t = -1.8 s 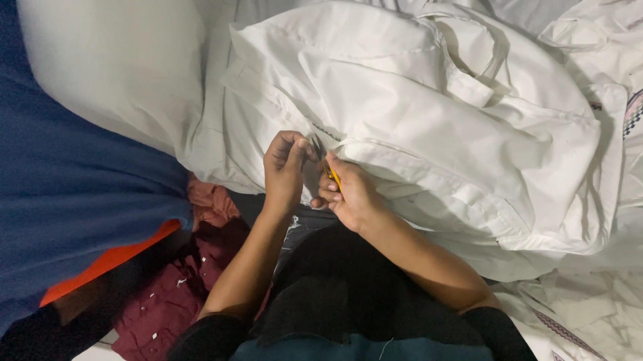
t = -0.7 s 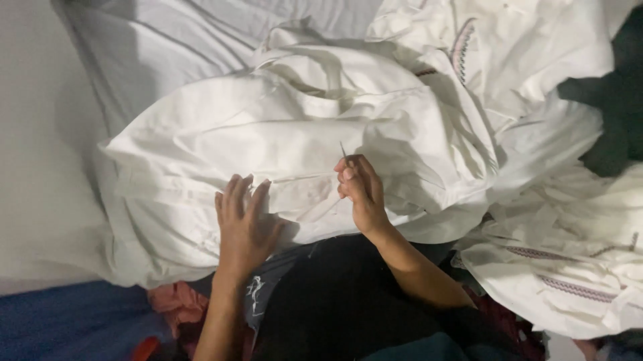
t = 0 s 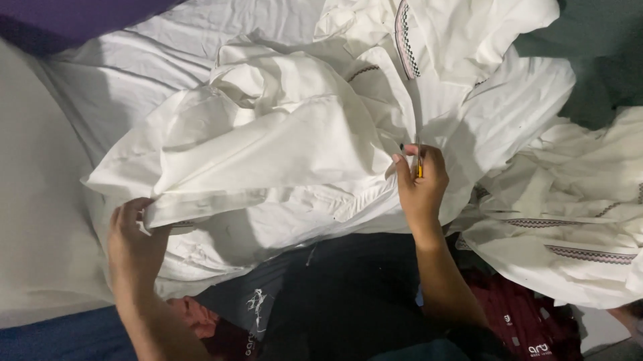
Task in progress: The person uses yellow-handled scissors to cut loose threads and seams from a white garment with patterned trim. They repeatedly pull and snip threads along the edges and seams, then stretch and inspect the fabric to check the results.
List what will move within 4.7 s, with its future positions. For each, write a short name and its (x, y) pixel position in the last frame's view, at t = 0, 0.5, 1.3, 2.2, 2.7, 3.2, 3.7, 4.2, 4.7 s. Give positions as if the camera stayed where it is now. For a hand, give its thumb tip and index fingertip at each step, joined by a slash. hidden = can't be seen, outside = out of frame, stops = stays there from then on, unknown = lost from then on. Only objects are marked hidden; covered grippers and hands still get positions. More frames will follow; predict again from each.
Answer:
yellow-handled thread scissors: (419, 162) (320, 129) (349, 121) (338, 129) (319, 164) (336, 160) (321, 172) (315, 166) (315, 165)
white garment with patterned trim: (276, 135) (269, 143) (267, 140) (259, 137) (251, 127) stops
left hand: (167, 220)/(148, 200) (279, 168)/(258, 128) (290, 158)/(288, 153) (299, 142)/(292, 128) (315, 145)/(312, 134) (296, 141)/(297, 139) (291, 145)/(294, 146) stops
right hand: (399, 155)/(407, 152) (318, 123)/(321, 122) (331, 124)/(336, 115) (319, 117)/(320, 127) (306, 146)/(313, 146) (342, 158)/(320, 160) (326, 167)/(310, 179) (321, 165)/(309, 178) (320, 163)/(310, 176)

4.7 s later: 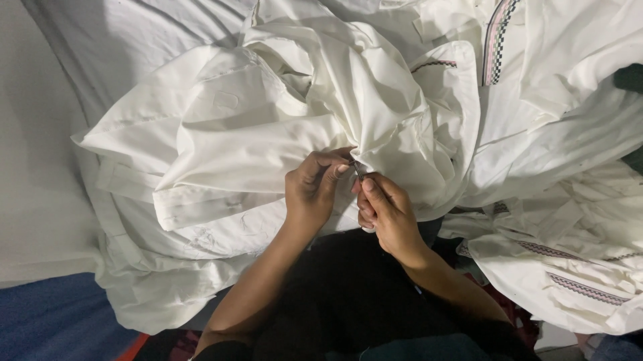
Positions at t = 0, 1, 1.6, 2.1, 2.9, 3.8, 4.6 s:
yellow-handled thread scissors: (361, 179) (359, 180) (394, 177) (391, 178) (370, 201) (359, 189) (351, 183)
left hand: (345, 161)/(346, 162) (343, 163)/(343, 166) (362, 257)/(350, 254) (363, 157)/(357, 152) (342, 160)/(343, 165) (339, 164)/(340, 170) (331, 162)/(335, 165)
right hand: (368, 179)/(352, 189) (368, 182)/(352, 194) (363, 188)/(385, 169) (375, 169)/(373, 174) (374, 208)/(354, 198) (370, 190)/(349, 202) (362, 188)/(345, 200)

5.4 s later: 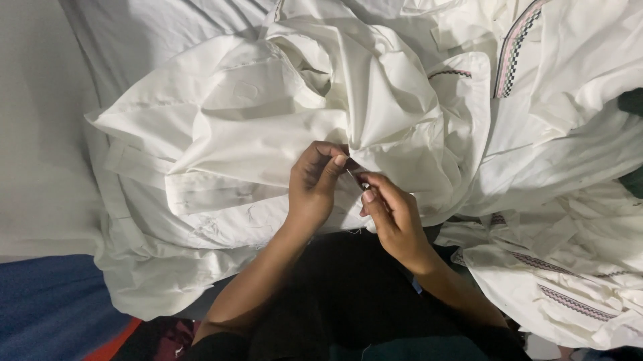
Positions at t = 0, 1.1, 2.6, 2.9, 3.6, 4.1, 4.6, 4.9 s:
yellow-handled thread scissors: (363, 186) (355, 173) (360, 185) (355, 180) (352, 163) (394, 162) (431, 158) (448, 157)
left hand: (339, 154)/(340, 157) (338, 155)/(340, 160) (236, 93)/(233, 98) (196, 133)/(194, 138) (240, 81)/(229, 46) (218, 68)/(220, 65) (109, 158)/(132, 167) (56, 174)/(89, 200)
right hand: (367, 193)/(355, 176) (361, 178)/(348, 165) (367, 196)/(350, 181) (363, 189)/(346, 176) (352, 179)/(341, 157) (353, 156)/(393, 132) (415, 149)/(418, 151) (425, 149)/(437, 141)

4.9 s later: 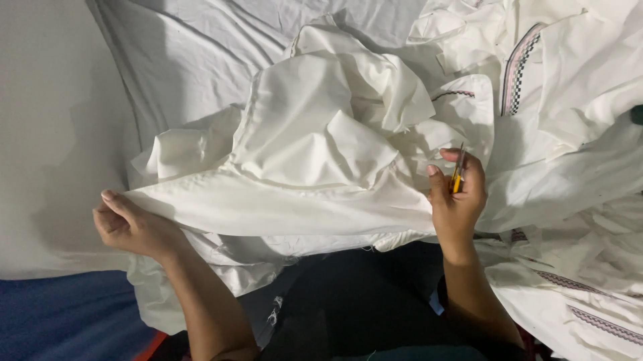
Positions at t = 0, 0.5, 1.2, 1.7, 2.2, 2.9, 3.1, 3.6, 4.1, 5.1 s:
yellow-handled thread scissors: (457, 173) (394, 198) (410, 184) (339, 237) (431, 114) (455, 179) (520, 175) (361, 151) (485, 140) (393, 146)
white garment with patterned trim: (321, 150) (322, 153) (324, 150) (321, 149) (304, 154) (310, 175) (326, 175) (311, 159) (324, 155) (319, 142)
left hand: (102, 195)/(128, 218) (293, 176)/(288, 151) (270, 279)/(291, 278) (300, 198)/(305, 193) (141, 179)/(159, 143) (321, 275)/(332, 239) (260, 167)/(237, 134) (268, 154)/(257, 147) (287, 239)/(286, 210) (274, 31)/(279, 39)
right hand: (434, 166)/(445, 158) (373, 189)/(385, 179) (390, 183)/(393, 175) (329, 240)/(327, 231) (422, 110)/(419, 104) (442, 169)/(443, 167) (495, 164)/(499, 164) (344, 159)/(352, 145) (477, 140)/(476, 120) (381, 134)/(375, 128)

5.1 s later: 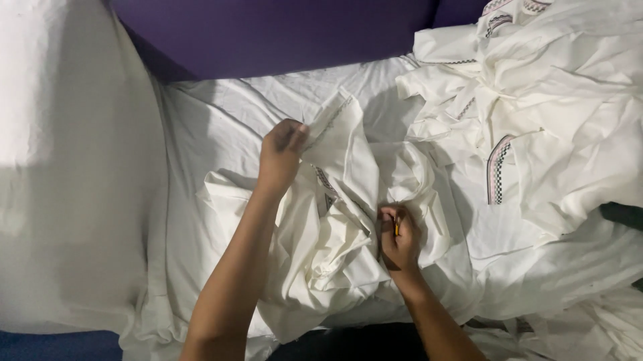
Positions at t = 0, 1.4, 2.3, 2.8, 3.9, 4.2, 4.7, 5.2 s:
yellow-handled thread scissors: (397, 225) (394, 223) (364, 269) (369, 268) (363, 280) (363, 285) (356, 288) (387, 275)
white garment with patterned trim: (332, 216) (324, 225) (327, 223) (324, 222) (328, 226) stops
left hand: (304, 127)/(307, 132) (314, 260)/(320, 251) (277, 254)/(283, 232) (316, 250)/(314, 258) (340, 266)/(323, 237) (324, 256)/(324, 255) (288, 262)/(258, 230) (299, 268)/(295, 233)
right hand: (387, 213)/(381, 207) (373, 221)/(374, 220) (334, 273)/(342, 262) (341, 265)/(349, 251) (347, 273)/(345, 258) (345, 274)/(342, 267) (338, 279)/(339, 270) (366, 275)/(368, 273)

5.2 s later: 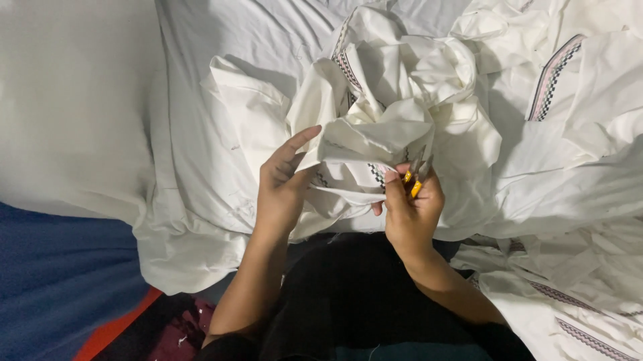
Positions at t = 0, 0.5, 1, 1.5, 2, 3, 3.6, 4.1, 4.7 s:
yellow-handled thread scissors: (415, 178) (408, 182) (478, 248) (423, 206) (597, 158) (572, 137) (550, 80) (414, 162) (390, 182)
white garment with patterned trim: (357, 125) (356, 131) (355, 132) (360, 133) (379, 135) (345, 115) (331, 119) (314, 117) (305, 124)
left hand: (320, 165)/(318, 127) (322, 163)/(310, 131) (227, 137)/(234, 123) (378, 246)/(393, 191) (310, 158)/(308, 156) (167, 120)/(122, 96) (197, 130)/(187, 106) (193, 179)/(177, 161) (188, 167)/(94, 148)
right hand: (392, 177)/(393, 176) (386, 186)/(388, 183) (463, 242)/(437, 223) (395, 201)/(414, 168) (561, 139)/(561, 141) (539, 112)/(551, 114) (520, 72)/(536, 68) (384, 184)/(402, 137) (379, 182)/(377, 173)

